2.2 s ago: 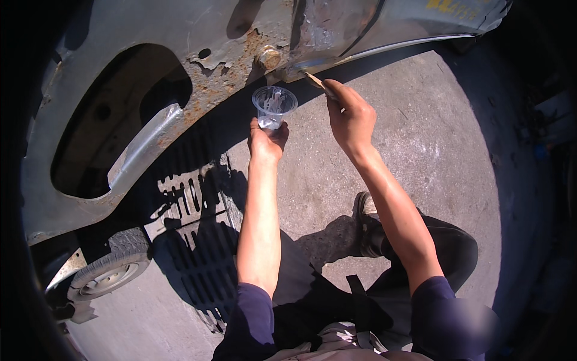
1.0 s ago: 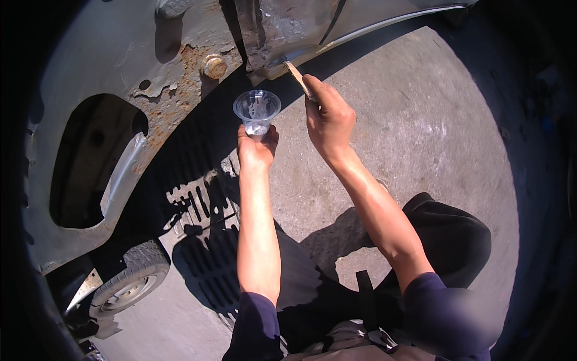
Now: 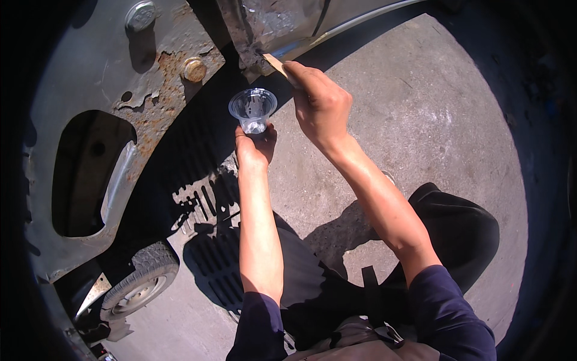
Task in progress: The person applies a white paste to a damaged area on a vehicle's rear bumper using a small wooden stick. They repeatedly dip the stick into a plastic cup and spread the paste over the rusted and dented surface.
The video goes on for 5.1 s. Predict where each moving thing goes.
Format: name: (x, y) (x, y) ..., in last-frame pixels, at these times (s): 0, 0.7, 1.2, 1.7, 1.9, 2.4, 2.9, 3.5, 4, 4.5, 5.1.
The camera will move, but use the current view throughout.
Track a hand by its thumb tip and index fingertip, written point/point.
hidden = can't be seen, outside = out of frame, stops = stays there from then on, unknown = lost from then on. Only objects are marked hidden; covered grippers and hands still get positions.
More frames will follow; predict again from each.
clear plastic cup of paste: (252, 110) (255, 109) (255, 110) (254, 109) (254, 108) (253, 109) (246, 113) (246, 113) (248, 111) (247, 112) (282, 101)
small flat wooden stick: (277, 66) (287, 59) (280, 66) (270, 75) (288, 63) (291, 73) (269, 83) (264, 84) (264, 81) (266, 79) (296, 93)
left hand: (240, 122)/(255, 114) (244, 123)/(260, 114) (243, 122)/(260, 114) (240, 122)/(256, 114) (241, 123)/(255, 113) (241, 122)/(255, 113) (237, 125)/(249, 116) (233, 125)/(248, 117) (236, 124)/(251, 115) (232, 125)/(248, 116) (260, 109)/(279, 108)
right hand: (296, 83)/(289, 64) (309, 77)/(300, 63) (308, 81)/(296, 68) (289, 86)/(283, 69) (299, 78)/(298, 61) (296, 86)/(295, 71) (281, 101)/(271, 80) (289, 102)/(272, 87) (292, 96)/(273, 80) (296, 89)/(276, 77) (310, 95)/(306, 82)

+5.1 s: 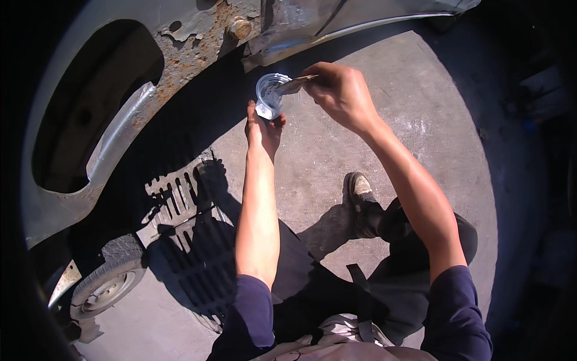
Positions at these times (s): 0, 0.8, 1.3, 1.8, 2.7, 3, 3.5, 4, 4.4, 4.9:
clear plastic cup of paste: (271, 95) (263, 92) (259, 88) (263, 86) (263, 87) (264, 87) (263, 88) (265, 91) stops
small flat wooden stick: (296, 84) (285, 72) (304, 54) (296, 55) (289, 58) (286, 49) (299, 54) (299, 48) (315, 44) (308, 47)
left hand: (249, 100)/(267, 102) (244, 110)/(262, 103) (246, 101)/(261, 93) (253, 95)/(265, 88) (253, 96)/(266, 89) (254, 95)/(267, 88) (254, 99)/(267, 91) (261, 93)/(271, 83) (256, 96)/(269, 89) (270, 90)/(276, 77)
right hand: (309, 87)/(305, 75) (300, 75)/(295, 64) (315, 65)/(312, 49) (316, 71)/(310, 57) (302, 77)/(298, 62) (302, 71)/(301, 55) (312, 66)/(306, 52) (315, 55)/(297, 60) (335, 53)/(312, 55) (324, 57)/(308, 58)

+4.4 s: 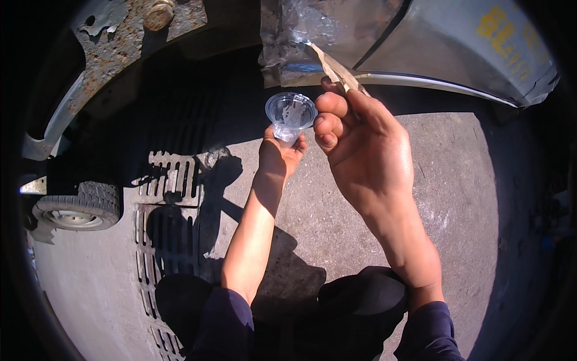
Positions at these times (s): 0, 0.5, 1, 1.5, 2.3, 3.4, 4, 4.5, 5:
clear plastic cup of paste: (290, 116) (283, 118) (279, 109) (279, 112) (284, 122) stops
small flat wooden stick: (335, 69) (327, 73) (313, 78) (313, 81) (327, 82) (345, 69) (366, 49) (353, 9) (346, 23)
left hand: (275, 118)/(292, 116) (287, 117)/(300, 105) (274, 128)/(285, 108) (275, 146)/(280, 129) (271, 124)/(291, 120) (269, 129)/(286, 126) stops
right hand: (359, 92)/(326, 84) (345, 94)/(322, 87) (329, 100)/(294, 91) (324, 106)/(288, 94) (337, 106)/(327, 90) (351, 101)/(358, 75) (367, 82)/(371, 56) (365, 47)/(363, 21) (352, 65)/(359, 32)

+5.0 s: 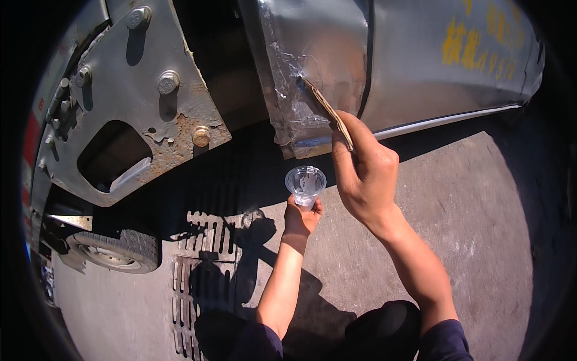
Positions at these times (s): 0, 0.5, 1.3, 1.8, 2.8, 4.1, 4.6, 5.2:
clear plastic cup of paste: (306, 185) (304, 186) (304, 187) (301, 186) (304, 187) (305, 185) (306, 185) (282, 181)
small flat wooden stick: (325, 108) (332, 158) (360, 119) (359, 103) (319, 162) (321, 150) (318, 148) (305, 188)
left hand: (294, 191)/(308, 188) (293, 191)/(307, 189) (294, 195)/(309, 192) (294, 194)/(308, 192) (292, 193)/(307, 187) (291, 194)/(308, 189) (291, 194)/(310, 190) (281, 189)/(297, 183)
right hand: (336, 141)/(336, 114) (342, 182)/(341, 164) (367, 164)/(366, 126) (363, 152)/(364, 112) (332, 179)/(326, 153) (336, 170)/(329, 149) (332, 164)/(325, 143) (309, 196)/(311, 184)

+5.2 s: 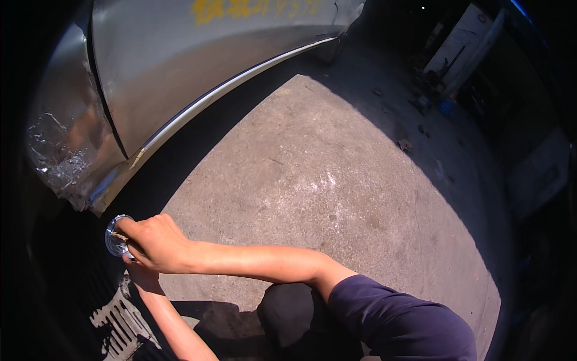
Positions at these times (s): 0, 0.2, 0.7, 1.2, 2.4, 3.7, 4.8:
clear plastic cup of paste: (117, 236) (125, 233) (136, 235) (135, 225) (133, 206) (131, 204) (134, 195)
small flat wooden stick: (122, 238) (124, 236) (130, 229) (135, 223) (119, 213) (104, 211) (103, 213)
left hand: (120, 245)/(130, 228) (121, 242)/(133, 227) (127, 238)/(137, 221) (129, 239)/(139, 228) (129, 220)/(137, 210) (123, 224)/(134, 210) (127, 221)/(137, 206)
right hand: (129, 244)/(124, 231) (143, 252)/(141, 239) (151, 248)/(152, 242) (145, 225)/(134, 213) (145, 221)/(125, 219) (130, 221)/(111, 221) (118, 220)/(124, 218)

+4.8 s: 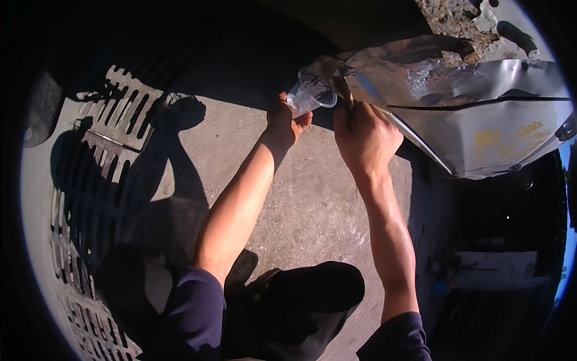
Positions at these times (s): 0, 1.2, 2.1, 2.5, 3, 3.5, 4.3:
clear plastic cup of paste: (312, 92) (279, 87) (279, 84) (284, 88) (280, 88) (302, 102) (290, 98)
small flat wooden stick: (343, 88) (345, 93) (339, 95) (337, 102) (339, 117) (336, 112) (333, 104)
left hand: (281, 90)/(298, 97) (271, 84)/(286, 86) (283, 94)/(292, 96) (284, 92)/(294, 97) (267, 87)/(283, 94) (279, 92)/(293, 106) (273, 99)/(286, 105)
right hand: (343, 108)/(354, 119) (334, 116)/(347, 122) (328, 122)/(338, 124) (327, 128)/(338, 131) (345, 130)/(351, 122) (321, 113)/(322, 109) (350, 112)/(349, 104)

